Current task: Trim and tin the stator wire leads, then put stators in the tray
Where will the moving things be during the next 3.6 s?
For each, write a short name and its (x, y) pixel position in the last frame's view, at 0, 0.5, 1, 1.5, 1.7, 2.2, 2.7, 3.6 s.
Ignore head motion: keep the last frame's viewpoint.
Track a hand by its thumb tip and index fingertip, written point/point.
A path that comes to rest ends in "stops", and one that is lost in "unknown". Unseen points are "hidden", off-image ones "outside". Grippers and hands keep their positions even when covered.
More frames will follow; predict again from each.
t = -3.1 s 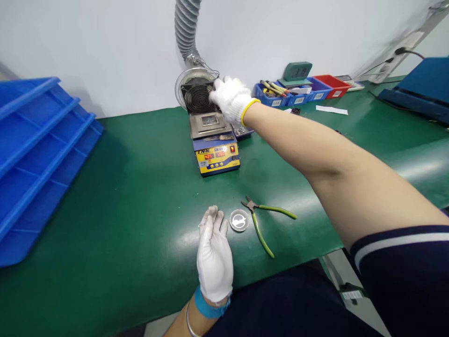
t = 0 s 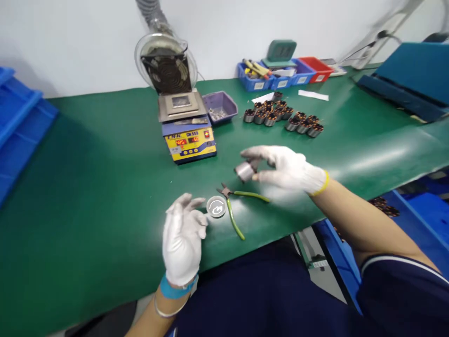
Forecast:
copper-wound metal stator: (245, 171) (199, 216) (204, 244) (198, 224) (201, 223) (225, 224) (237, 222) (229, 199)
left hand: (180, 202)/(192, 198) (191, 205)/(211, 207) unknown
right hand: (254, 174)/(240, 152) (207, 211)/(200, 210) (194, 237)/(195, 231) (207, 229)/(211, 230) (236, 212)/(234, 202) (227, 223)/(217, 208) (240, 221)/(228, 207) (238, 205)/(223, 193)

